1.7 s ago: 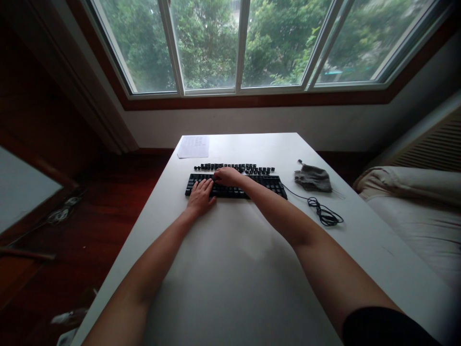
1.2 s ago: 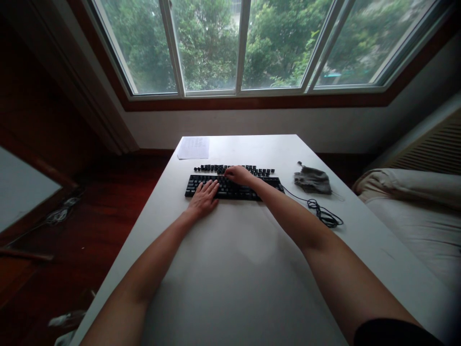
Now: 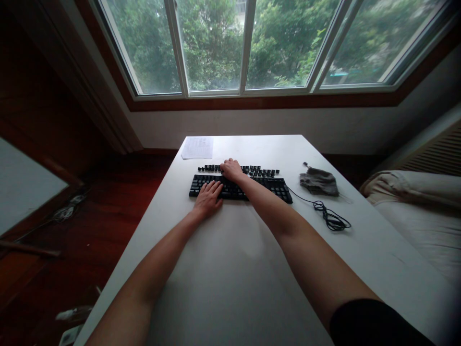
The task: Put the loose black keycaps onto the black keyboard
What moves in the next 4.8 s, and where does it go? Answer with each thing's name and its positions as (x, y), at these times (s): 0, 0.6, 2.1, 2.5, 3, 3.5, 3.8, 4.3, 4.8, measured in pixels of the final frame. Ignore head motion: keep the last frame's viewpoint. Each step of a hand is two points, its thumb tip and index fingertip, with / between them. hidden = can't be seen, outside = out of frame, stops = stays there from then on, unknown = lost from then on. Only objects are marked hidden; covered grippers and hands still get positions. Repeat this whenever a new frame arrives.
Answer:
black keycap: hidden hidden hidden hidden hidden (227, 170) (227, 177) (227, 179) (230, 180)
left hand: (222, 199)/(224, 185) (222, 199)/(222, 183) (232, 199)/(230, 181) (231, 199)/(229, 183) unknown
right hand: (224, 171)/(223, 170) (228, 179)/(226, 178) (243, 177)/(241, 178) (230, 174)/(230, 173) (228, 172)/(227, 170) (226, 172)/(227, 169) (227, 178)/(228, 177) (229, 184)/(229, 182) (230, 181)/(231, 181)

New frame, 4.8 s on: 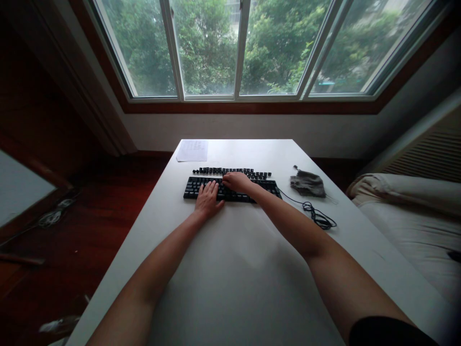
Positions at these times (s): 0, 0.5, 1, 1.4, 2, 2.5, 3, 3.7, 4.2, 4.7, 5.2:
left hand: (223, 200)/(219, 183) (227, 201)/(227, 185) (227, 201)/(227, 185) (223, 195)/(220, 183) (222, 194)/(220, 184) (222, 194)/(220, 185) (222, 194)/(221, 185) (222, 195)/(221, 185) (222, 195)/(221, 185) (225, 196)/(224, 185) (229, 201)/(232, 186)
right hand: (223, 182)/(225, 183) (232, 184)/(231, 183) (229, 179)/(229, 179) (225, 176)/(226, 172) (225, 175)/(225, 173) (229, 185)/(227, 184) (228, 185)/(227, 185) (226, 185)/(226, 184) (227, 185)/(227, 185) (229, 184)/(228, 184) (238, 178)/(236, 179)

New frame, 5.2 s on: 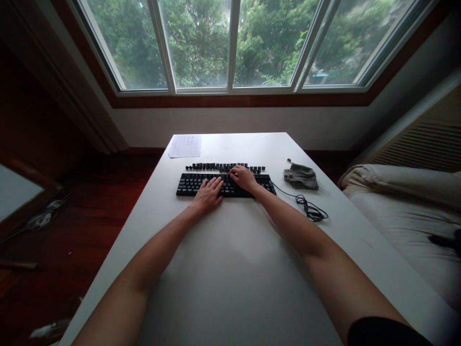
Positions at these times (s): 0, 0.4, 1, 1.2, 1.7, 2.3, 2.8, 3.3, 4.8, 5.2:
black keycap: hidden hidden hidden (221, 169) (222, 175) (222, 179) hidden hidden hidden hidden
right hand: (231, 173)/(229, 175) (225, 170)/(225, 170) (222, 171)/(221, 168) (221, 171)/(220, 168) (222, 177)/(222, 176) (225, 182)/(223, 182) (228, 183)/(225, 179) (236, 191)/(233, 188) (225, 172)/(224, 168) (226, 172)/(225, 170)

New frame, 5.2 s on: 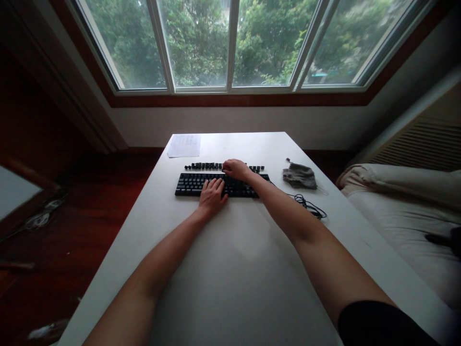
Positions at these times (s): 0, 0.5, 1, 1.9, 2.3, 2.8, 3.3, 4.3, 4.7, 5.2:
black keycap: hidden hidden hidden hidden hidden hidden (227, 169) (230, 177) (229, 179) hidden
left hand: (227, 194)/(226, 182) (227, 195)/(225, 182) (227, 195)/(225, 182) (217, 187)/(216, 180) (217, 188)/(216, 180) (217, 188)/(216, 180) (222, 191)/(223, 182) (223, 191)/(223, 183) (223, 191)/(222, 183) (224, 192)/(223, 187)
right hand: (225, 171)/(224, 170) (230, 182)/(228, 180) (228, 181)/(226, 181) (221, 165)/(229, 167) (219, 166)/(226, 169) (219, 166)/(224, 171) (227, 170)/(227, 167) (232, 181)/(231, 180) (232, 182)/(230, 181) (228, 170)/(228, 172)

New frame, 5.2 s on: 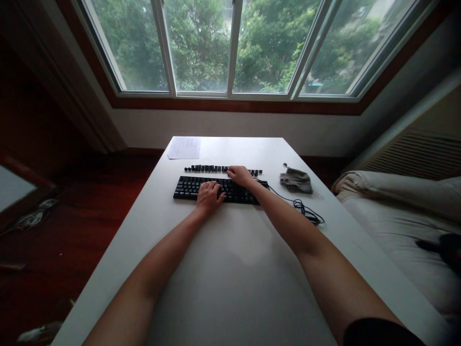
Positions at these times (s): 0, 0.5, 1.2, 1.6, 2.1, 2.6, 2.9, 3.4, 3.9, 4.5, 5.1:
black keycap: hidden hidden hidden hidden (229, 173) (228, 175) (231, 179) (233, 185) (232, 185) (232, 185) hidden
right hand: (228, 172)/(228, 175) (218, 177)/(221, 179) (220, 174)/(222, 179) (234, 173)/(233, 171) (231, 175)/(229, 172) (230, 176)/(228, 173) (234, 180)/(231, 178) (236, 188)/(234, 186) (235, 187)/(233, 186) (235, 187)/(233, 186) (235, 177)/(234, 179)

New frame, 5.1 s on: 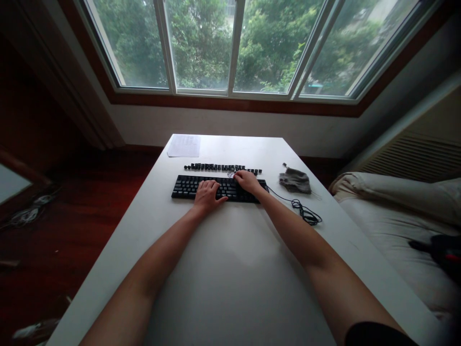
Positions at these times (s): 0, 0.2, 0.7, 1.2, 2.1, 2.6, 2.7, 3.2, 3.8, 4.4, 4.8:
left hand: (226, 198)/(222, 188) (227, 198)/(222, 188) (227, 197)/(222, 188) (227, 197)/(222, 187) (224, 196)/(225, 185) (223, 196)/(228, 188) (223, 195)/(227, 186) (220, 193)/(226, 188) (216, 189)/(218, 187) stops
right hand: (235, 176)/(234, 178) (231, 176)/(232, 178) (232, 178)/(230, 177) (239, 177)/(236, 179) (233, 197)/(230, 188) stops

